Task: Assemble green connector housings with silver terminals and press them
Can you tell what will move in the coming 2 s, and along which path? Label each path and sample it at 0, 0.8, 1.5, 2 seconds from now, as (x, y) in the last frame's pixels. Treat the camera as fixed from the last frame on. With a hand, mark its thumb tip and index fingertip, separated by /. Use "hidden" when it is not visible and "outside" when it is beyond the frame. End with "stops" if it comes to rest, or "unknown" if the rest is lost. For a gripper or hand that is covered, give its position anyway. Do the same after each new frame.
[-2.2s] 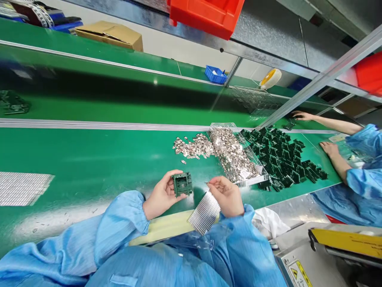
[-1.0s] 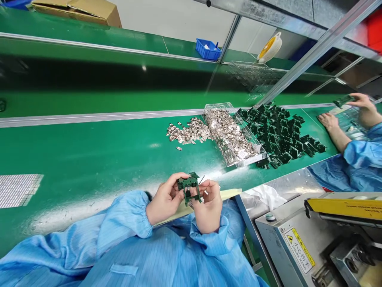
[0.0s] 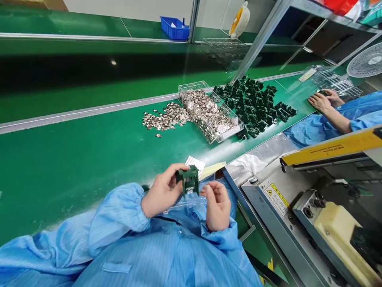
green connector housing: (188, 180) (204, 163) (204, 174) (215, 185)
left hand: (184, 181)/(187, 169) (198, 167)/(202, 154) (199, 177)/(201, 166) (211, 191)/(217, 176)

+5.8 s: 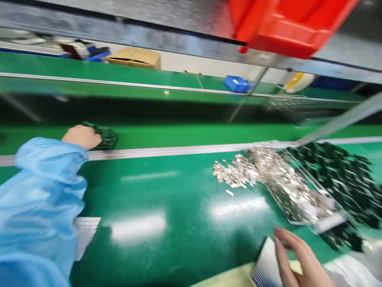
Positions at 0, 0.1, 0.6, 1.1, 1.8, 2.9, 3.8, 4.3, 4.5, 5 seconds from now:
green connector housing: (106, 139) (130, 144) (187, 193) (218, 214) (279, 282) outside (298, 279) outside outside outside
green connector housing: (91, 130) (115, 133) (168, 167) (166, 172) stops
small silver terminal: hidden (232, 195) (234, 199) (286, 273) outside hidden hidden hidden hidden hidden
left hand: (103, 137)/(99, 141) (121, 142)/(117, 147) (184, 191)/(179, 195) (218, 239)/(218, 197) outside/(275, 259) outside outside/(289, 259) outside/(297, 268) outside/(302, 274) outside

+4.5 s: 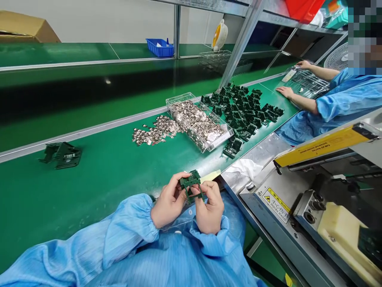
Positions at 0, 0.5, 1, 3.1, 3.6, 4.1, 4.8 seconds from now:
green connector housing: (371, 250) (371, 250) (371, 250) (234, 153) (232, 149) (230, 146) (230, 146)
green connector housing: (191, 186) (193, 194) outside hidden hidden hidden hidden
green connector housing: (62, 155) (62, 155) (62, 155) (62, 155) (62, 155) (62, 155) (101, 165)
left hand: (188, 189)/(189, 176) (190, 195)/(193, 182) (352, 260)/(365, 214) (240, 162)/(233, 149) (241, 144)/(245, 139) (78, 158)/(5, 145) (116, 170)/(100, 157)
right hand: (196, 189)/(193, 188) (195, 194)/(203, 180) outside unknown

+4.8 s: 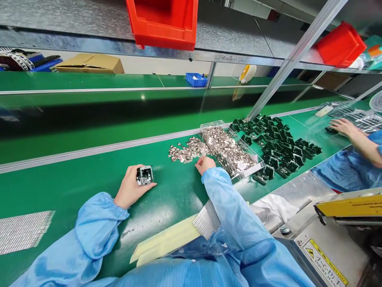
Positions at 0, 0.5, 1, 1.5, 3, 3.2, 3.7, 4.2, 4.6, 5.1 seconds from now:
green connector housing: (144, 175) (196, 198) (210, 220) (208, 221) (214, 203) (214, 204) (219, 212) (224, 222) (228, 231) hidden
small silver terminal: (196, 165) (227, 214) (222, 224) hidden hidden hidden hidden hidden hidden hidden
left hand: (155, 182)/(144, 168) (207, 215)/(198, 190) (218, 233)/(215, 208) (212, 225)/(212, 210) (220, 213)/(218, 197) (220, 213)/(220, 199) (223, 217)/(224, 204) (225, 228)/(229, 216) (232, 238)/(236, 222) outside
right hand: (196, 165)/(197, 166) (234, 215)/(231, 215) (220, 226)/(219, 227) (221, 223)/(221, 221) (216, 231)/(208, 243) (215, 234)/(208, 244) (238, 235)/(236, 232) (230, 228)/(230, 233) (238, 258)/(252, 222) unknown

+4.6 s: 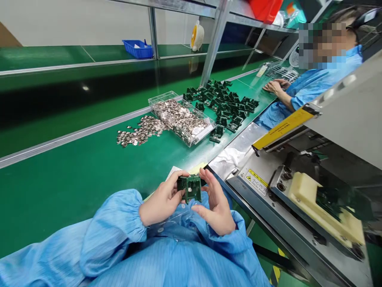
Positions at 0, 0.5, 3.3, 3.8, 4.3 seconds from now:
green connector housing: (330, 201) (352, 200) hidden hidden hidden
green connector housing: (190, 188) outside hidden hidden hidden
green connector housing: hidden hidden hidden outside (2, 171)
left hand: (186, 190)/(190, 177) (354, 223)/(353, 180) outside outside outside
right hand: (190, 203)/(202, 172) outside unknown

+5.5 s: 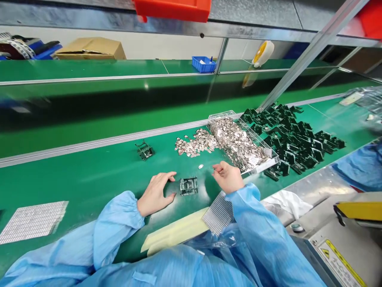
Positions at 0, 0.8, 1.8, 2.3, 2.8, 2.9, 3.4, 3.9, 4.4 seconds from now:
green connector housing: (189, 186) (195, 190) (210, 200) (218, 215) (217, 217) (218, 218) (219, 222) stops
small silver terminal: (214, 170) (221, 198) (224, 211) (225, 218) hidden hidden hidden hidden hidden
left hand: (172, 193)/(177, 175) (197, 194)/(196, 177) (210, 205)/(209, 189) (216, 218)/(220, 203) (215, 219)/(219, 206) (216, 220)/(220, 207) (217, 223)/(222, 210) (221, 223)/(222, 209) (217, 224)/(220, 208)
right hand: (216, 171)/(216, 174) (220, 205)/(219, 204) (231, 216)/(225, 216) (223, 220)/(222, 223) (223, 218)/(222, 220) (222, 219)/(224, 220) (220, 225)/(228, 224) (225, 224)/(228, 226) (228, 225)/(226, 225)

